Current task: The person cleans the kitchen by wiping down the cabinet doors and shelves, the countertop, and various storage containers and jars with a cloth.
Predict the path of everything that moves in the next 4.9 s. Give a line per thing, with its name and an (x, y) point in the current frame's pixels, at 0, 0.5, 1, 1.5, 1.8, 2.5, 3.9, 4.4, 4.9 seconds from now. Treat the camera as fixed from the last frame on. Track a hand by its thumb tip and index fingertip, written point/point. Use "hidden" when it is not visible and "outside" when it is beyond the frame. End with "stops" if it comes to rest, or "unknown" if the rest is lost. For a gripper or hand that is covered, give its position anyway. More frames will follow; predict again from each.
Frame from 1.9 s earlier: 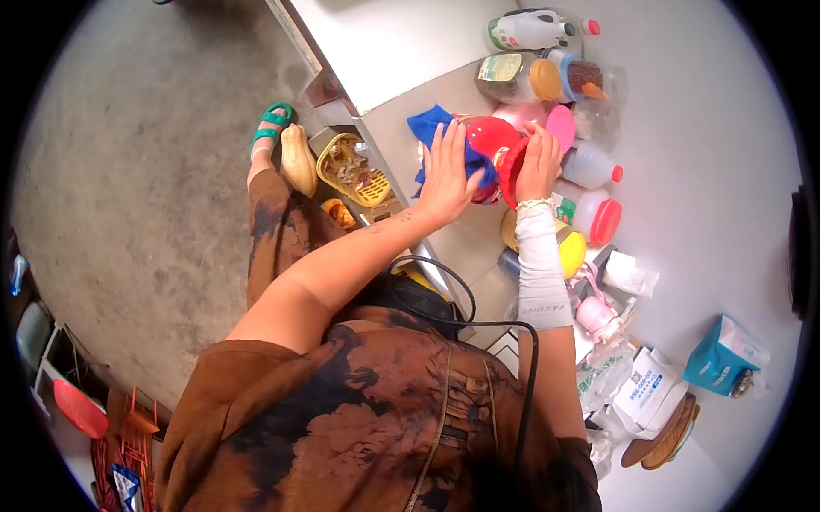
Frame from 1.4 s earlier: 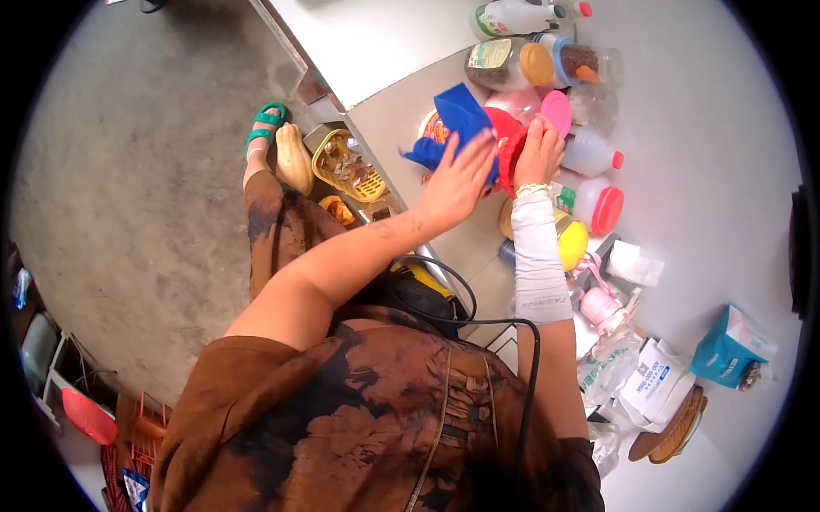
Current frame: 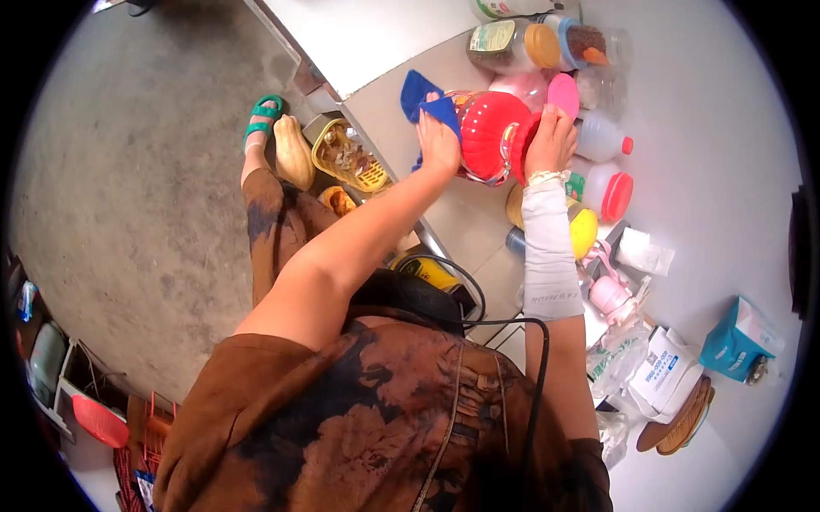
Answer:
blue cloth: (428, 105) (495, 155) (455, 152) (454, 93) (466, 91) (500, 117) (381, 48) (511, 109) (502, 83)
red plastic lidded container: (487, 136) (489, 128) (494, 136) (480, 145) (490, 152) (480, 153) outside stops
clear jar with orange lid: (514, 46) (514, 46) (514, 46) (514, 46) (514, 46) (514, 46) (498, 55) (484, 125) (483, 112)
left hand: (449, 110)/(437, 95) (478, 115)/(501, 128) (445, 97)/(446, 110) (451, 100)/(454, 85) (490, 114)/(498, 100) (501, 105)/(499, 102) (363, 22)/(376, 21) (506, 117)/(512, 93) (508, 68)/(492, 64)
right hand: (544, 106)/(548, 105) (546, 105)/(549, 107) (547, 103)/(552, 107) (518, 124)/(545, 101) (538, 133)/(550, 124) (533, 134)/(542, 122) (501, 58)/(546, 45) (478, 115)/(518, 96) (469, 119)/(525, 102)

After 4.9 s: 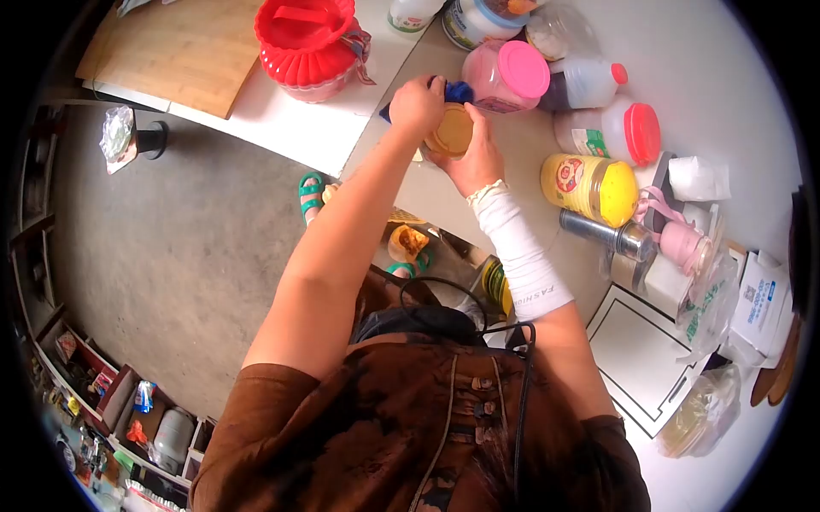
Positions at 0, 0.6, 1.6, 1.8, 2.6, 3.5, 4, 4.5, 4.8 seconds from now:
blue cloth: (448, 93) (446, 97) (382, 153) (386, 133) (381, 135) (395, 117) (396, 138) (403, 152) (403, 119)
clear jar with orange lid: (445, 132) (436, 140) (422, 142) (427, 140) (446, 134) (436, 123) stops
left hand: (442, 79)/(432, 81) (445, 98)/(438, 92) (375, 145)/(388, 145) (391, 135)/(393, 127) (417, 108)/(409, 94) (423, 133)/(422, 100) (421, 152)/(422, 115) (424, 167)/(420, 129) (419, 149)/(402, 121)
right hand: (430, 149)/(471, 103) (433, 159)/(458, 102) (435, 74)/(441, 73) (431, 73)/(437, 80) (459, 71)/(453, 88) (426, 124)/(440, 84) (430, 114)/(444, 80) (434, 111)/(448, 79) (434, 114)/(455, 76)

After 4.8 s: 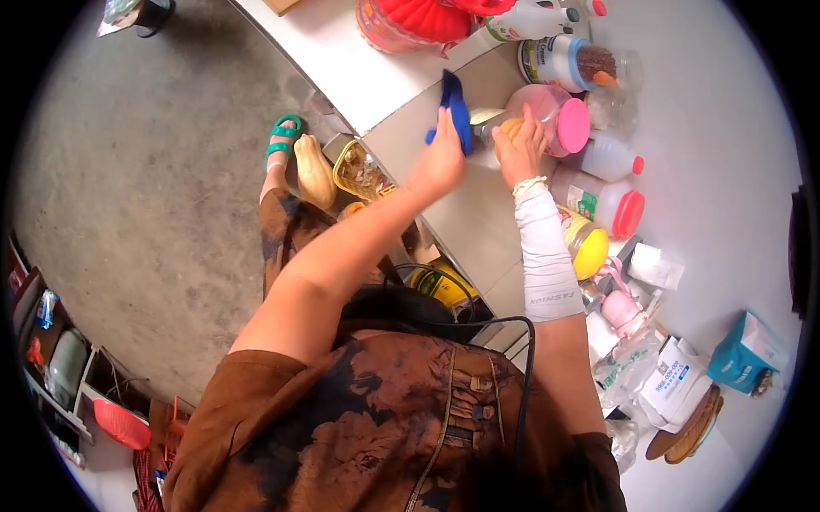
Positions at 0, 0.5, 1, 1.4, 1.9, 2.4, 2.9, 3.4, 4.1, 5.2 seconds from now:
blue cloth: (455, 111) (463, 128) (451, 123) (455, 123) (468, 120) (471, 101) (458, 149) (453, 113) (513, 98) (485, 102)
left hand: (456, 147)/(452, 113) (496, 164)/(482, 129) (458, 152)/(455, 129) (454, 165)/(474, 141) (466, 159)/(480, 133) (473, 130)/(487, 114) (464, 190)/(481, 160) (469, 158)/(474, 118) (512, 137)/(524, 121) (518, 88)/(505, 80)
right hand: (493, 125)/(527, 103) (497, 121)/(532, 102) (506, 123)/(538, 110) (483, 165)/(520, 114) (485, 156)/(530, 117) (493, 144)/(531, 116) (492, 142)/(533, 117) (486, 145)/(526, 123) (503, 140)/(527, 113) (480, 142)/(523, 119)

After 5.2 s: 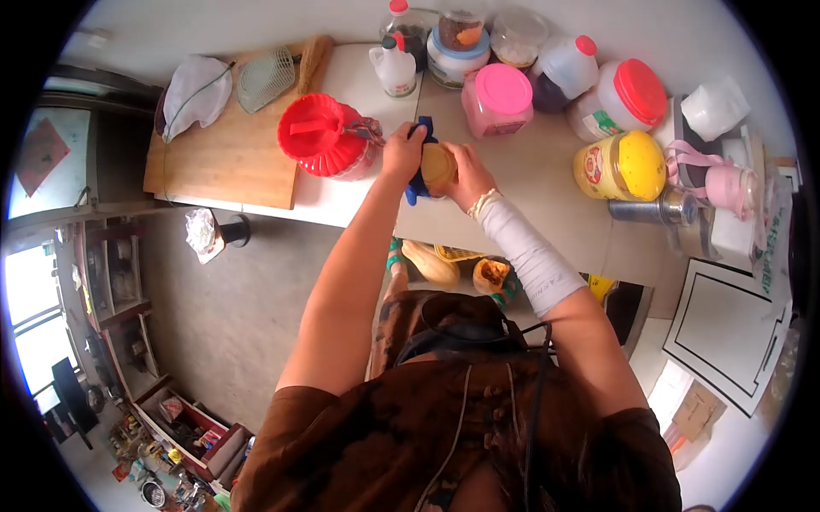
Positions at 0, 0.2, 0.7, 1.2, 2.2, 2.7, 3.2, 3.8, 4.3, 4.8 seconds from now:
blue cloth: (420, 156) (423, 154) (436, 146) (431, 163) (405, 210) (380, 214) (417, 247) (418, 245) (371, 275) (343, 244)
clear jar with orange lid: (436, 169) (440, 170) (442, 169) (446, 176) (416, 175) (423, 167) (452, 179) (495, 250) (492, 273) (467, 310)
left hand: (423, 126)/(419, 126) (421, 157)/(421, 143) (438, 146)/(431, 134) (431, 172)/(420, 143) (393, 206)/(393, 203) (398, 216)/(362, 186) (425, 237)/(397, 184) (466, 260)/(380, 148) (398, 300)/(332, 225) (354, 262)/(344, 220)
right hand: (434, 187)/(445, 142) (433, 186)/(446, 142) (432, 183)/(448, 142) (442, 180)/(445, 143) (424, 187)/(434, 132) (441, 147)/(452, 110) (480, 201)/(480, 83) (509, 284)/(538, 107) (489, 311)/(523, 133) (477, 327)/(496, 181)

